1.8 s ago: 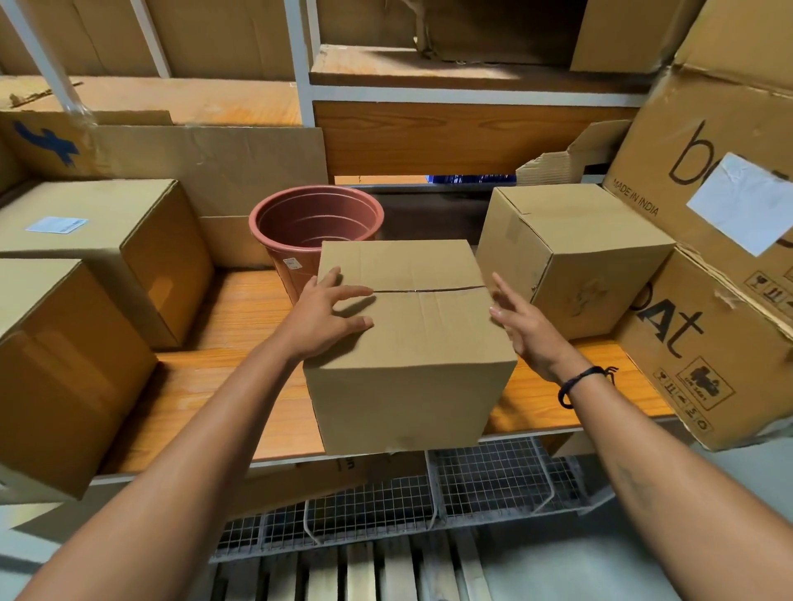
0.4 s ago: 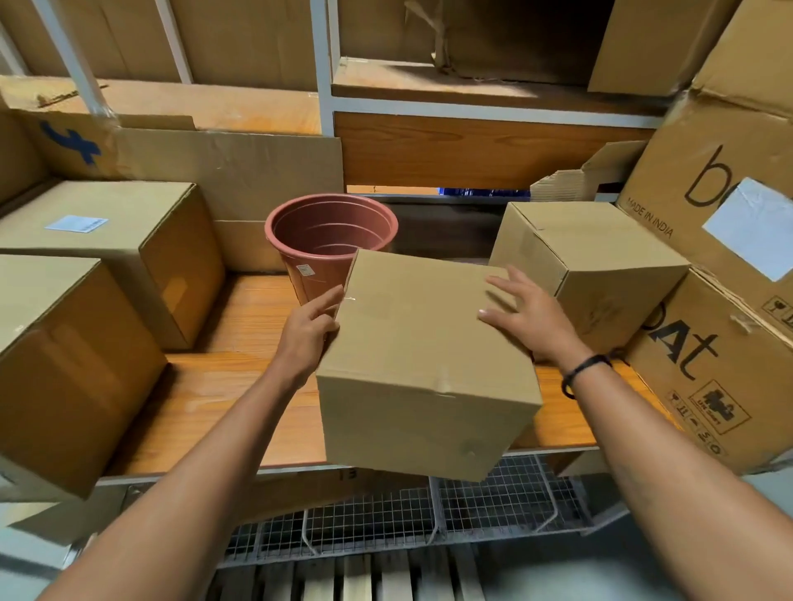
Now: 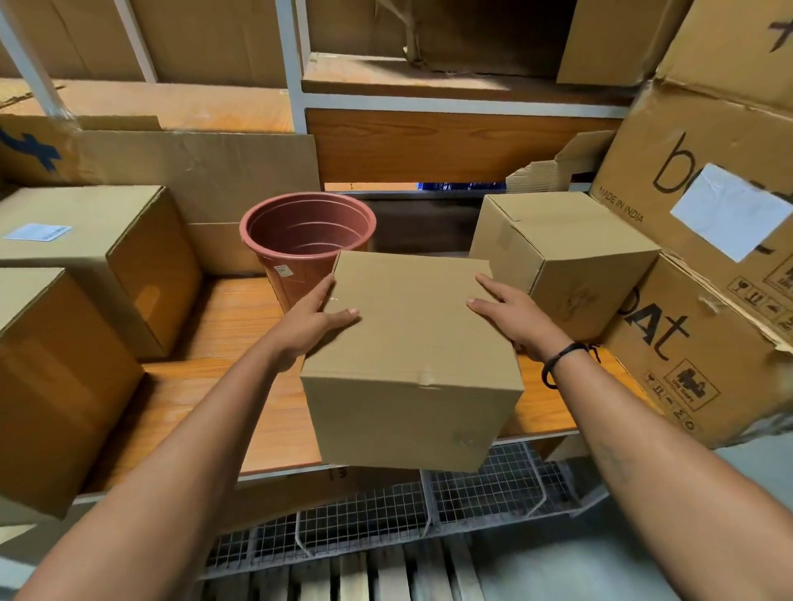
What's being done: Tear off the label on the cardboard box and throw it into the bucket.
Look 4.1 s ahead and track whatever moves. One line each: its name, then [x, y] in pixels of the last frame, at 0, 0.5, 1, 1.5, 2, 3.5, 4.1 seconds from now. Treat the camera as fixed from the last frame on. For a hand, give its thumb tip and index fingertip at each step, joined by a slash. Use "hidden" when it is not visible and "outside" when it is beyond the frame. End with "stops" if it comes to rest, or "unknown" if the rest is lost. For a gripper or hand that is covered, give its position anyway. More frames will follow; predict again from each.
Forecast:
plain cardboard box: [410, 359] [443, 317] [451, 347] [441, 344] [422, 349] [414, 351] [411, 352]
white barcode label with clear tape: hidden hidden [461, 269] [450, 289] [434, 291] [422, 299] [422, 299]
left hand: [358, 314]/[354, 276] [395, 338]/[346, 252] [401, 339]/[371, 278] [392, 360]/[372, 296] [368, 304]/[361, 278] [401, 286]/[405, 270] [400, 288]/[406, 272]
right hand: [467, 298]/[475, 272] [498, 321]/[550, 253] [526, 344]/[558, 274] [509, 360]/[511, 330] [485, 318]/[495, 295] [457, 285]/[451, 288] [472, 286]/[445, 279]

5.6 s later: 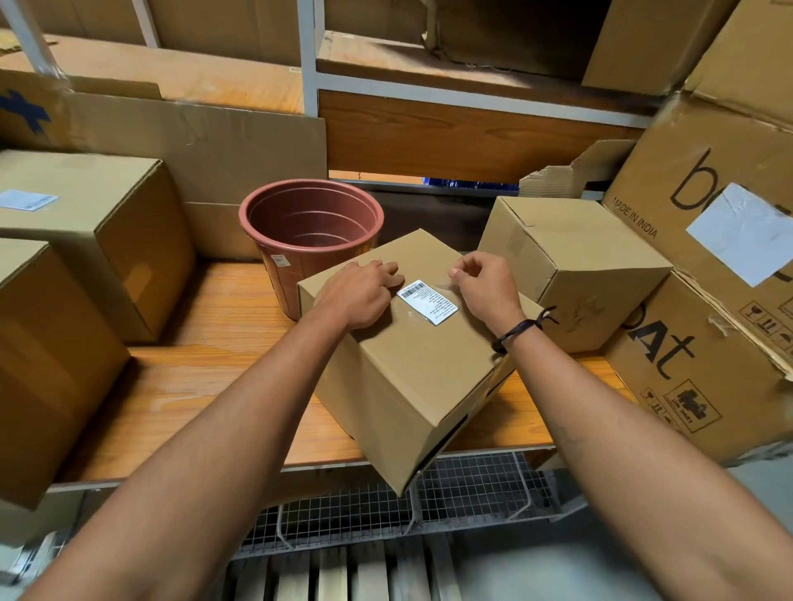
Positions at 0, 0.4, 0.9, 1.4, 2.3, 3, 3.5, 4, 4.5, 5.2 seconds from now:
white barcode label with clear tape: [428, 301] [432, 296] [431, 297] [431, 295] [424, 267] [369, 237] [319, 211] [312, 230] hidden hidden
left hand: [381, 285]/[405, 272] [383, 284]/[405, 273] [401, 298]/[407, 292] [398, 310]/[402, 307] [390, 273]/[388, 272] [331, 234]/[330, 239] [289, 211]/[288, 216] [301, 234]/[292, 231] [337, 229]/[341, 228] [372, 283]/[377, 265]
right hand: [451, 267]/[450, 272] [467, 261]/[464, 263] [447, 281]/[460, 269] [438, 291]/[436, 286] [443, 271]/[433, 259] [395, 239]/[384, 232] [352, 214]/[346, 208] [325, 235]/[330, 231] [352, 205]/[344, 202] [438, 318]/[419, 313]

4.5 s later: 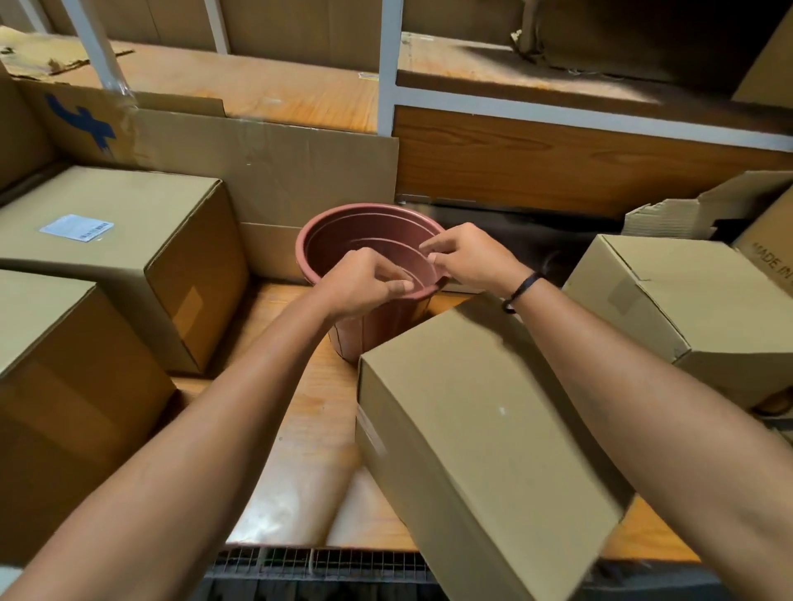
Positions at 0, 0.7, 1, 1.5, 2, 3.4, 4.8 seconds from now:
plain cardboard box: [487, 440] [493, 436] [496, 440] [501, 444] [500, 448] [497, 450] outside
left hand: [410, 283]/[414, 280] [450, 357]/[455, 329] [450, 359]/[453, 327] [454, 358]/[458, 329] [454, 358]/[457, 329] [479, 417]/[423, 361] outside/[762, 435]
right hand: [429, 252]/[418, 244] [546, 433]/[515, 416] [532, 414]/[492, 419] [524, 407]/[498, 415] [512, 415]/[491, 396] [598, 413]/[592, 371] outside

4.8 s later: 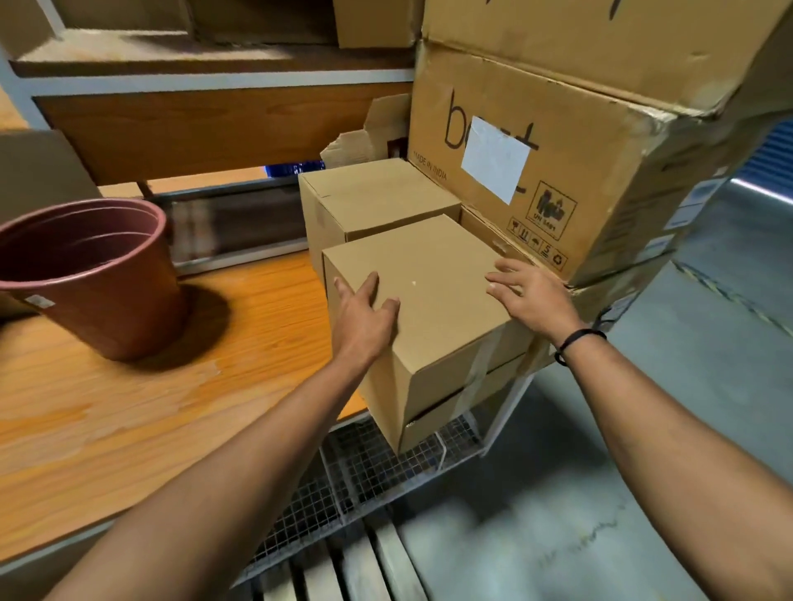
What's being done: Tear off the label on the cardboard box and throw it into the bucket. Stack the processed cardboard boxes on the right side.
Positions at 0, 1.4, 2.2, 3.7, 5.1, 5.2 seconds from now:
plain cardboard box: [429, 326] [444, 304] [440, 307] [316, 350] stops
left hand: [392, 293]/[370, 267] [419, 287]/[387, 256] [412, 287]/[381, 257] outside outside outside
right hand: [487, 284]/[484, 277] [474, 274]/[475, 257] [470, 275]/[470, 257] outside outside outside

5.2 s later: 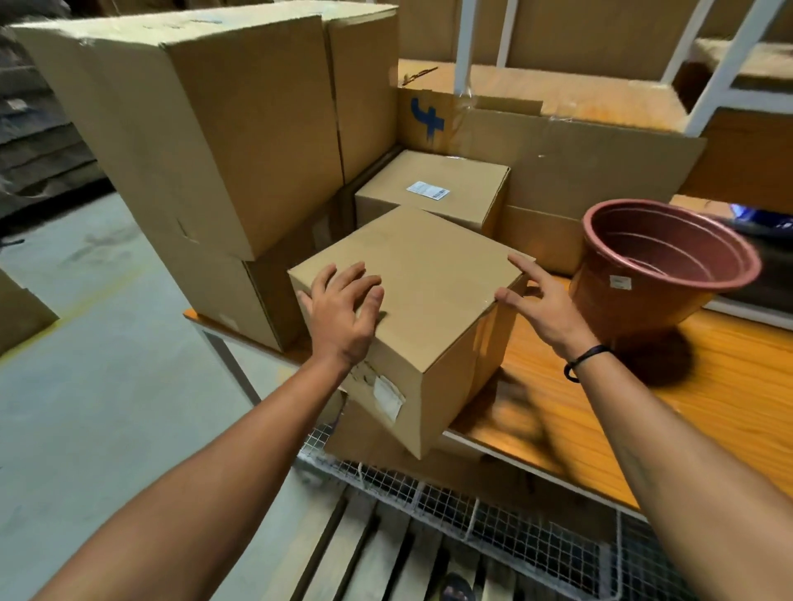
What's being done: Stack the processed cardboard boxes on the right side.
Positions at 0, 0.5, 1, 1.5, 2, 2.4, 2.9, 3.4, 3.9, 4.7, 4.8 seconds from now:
cardboard box with a scuffed patch: [411, 320] [493, 374] [619, 416] [632, 420] [575, 380] [586, 381] [597, 364] [562, 394] [549, 392] [542, 388] [542, 387]
white barcode label with clear tape: [388, 398] [457, 455] [580, 507] [590, 517] [513, 396] [535, 400] [578, 369] [563, 366] [559, 366] [531, 376] [538, 374]
left hand: [377, 283]/[381, 278] [465, 323]/[468, 317] [593, 367]/[574, 353] [582, 417]/[498, 355] [580, 314]/[549, 258] [557, 332]/[535, 278] [536, 346]/[497, 309] [521, 335]/[519, 317] [489, 317]/[503, 306] [479, 318]/[495, 307] [479, 319]/[495, 306]
right hand: [496, 287]/[506, 255] [607, 348]/[614, 309] [734, 396]/[735, 348] [717, 444]/[697, 355] [686, 407]/[685, 375] [709, 417]/[706, 337] [692, 392]/[693, 338] [646, 420]/[666, 389] [587, 354]/[576, 343] [498, 356]/[493, 360] [509, 349]/[502, 354]

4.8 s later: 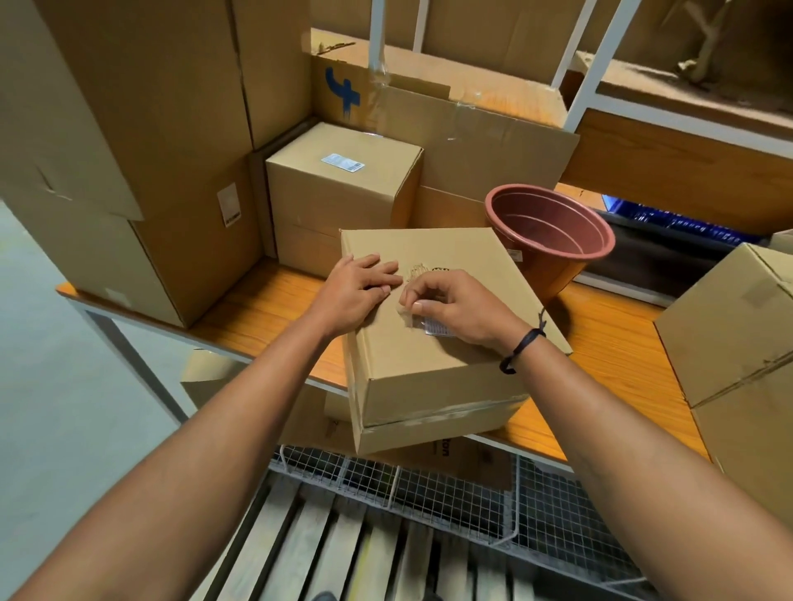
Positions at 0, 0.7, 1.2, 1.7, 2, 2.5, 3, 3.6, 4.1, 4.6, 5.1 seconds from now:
white barcode label with clear tape: [435, 326] [426, 324] [438, 323] [490, 314] [498, 301] [499, 298] [518, 276] [547, 252] [554, 212] [541, 236] hidden
left hand: [386, 282]/[401, 270] [401, 298]/[403, 276] [425, 306]/[421, 274] [426, 307]/[418, 279] [429, 305]/[452, 288] [478, 325]/[474, 302] [472, 327]/[468, 308] [509, 291]/[503, 248] [491, 283]/[500, 256] stops
right hand: [410, 305]/[403, 308] [414, 302]/[421, 311] [414, 298]/[431, 299] [466, 277]/[476, 295] [487, 267]/[497, 277] [511, 302]/[516, 271] [532, 280]/[527, 262] [560, 261]/[560, 249] [564, 214]/[568, 207] [541, 232]/[542, 229] [510, 262]/[506, 249]

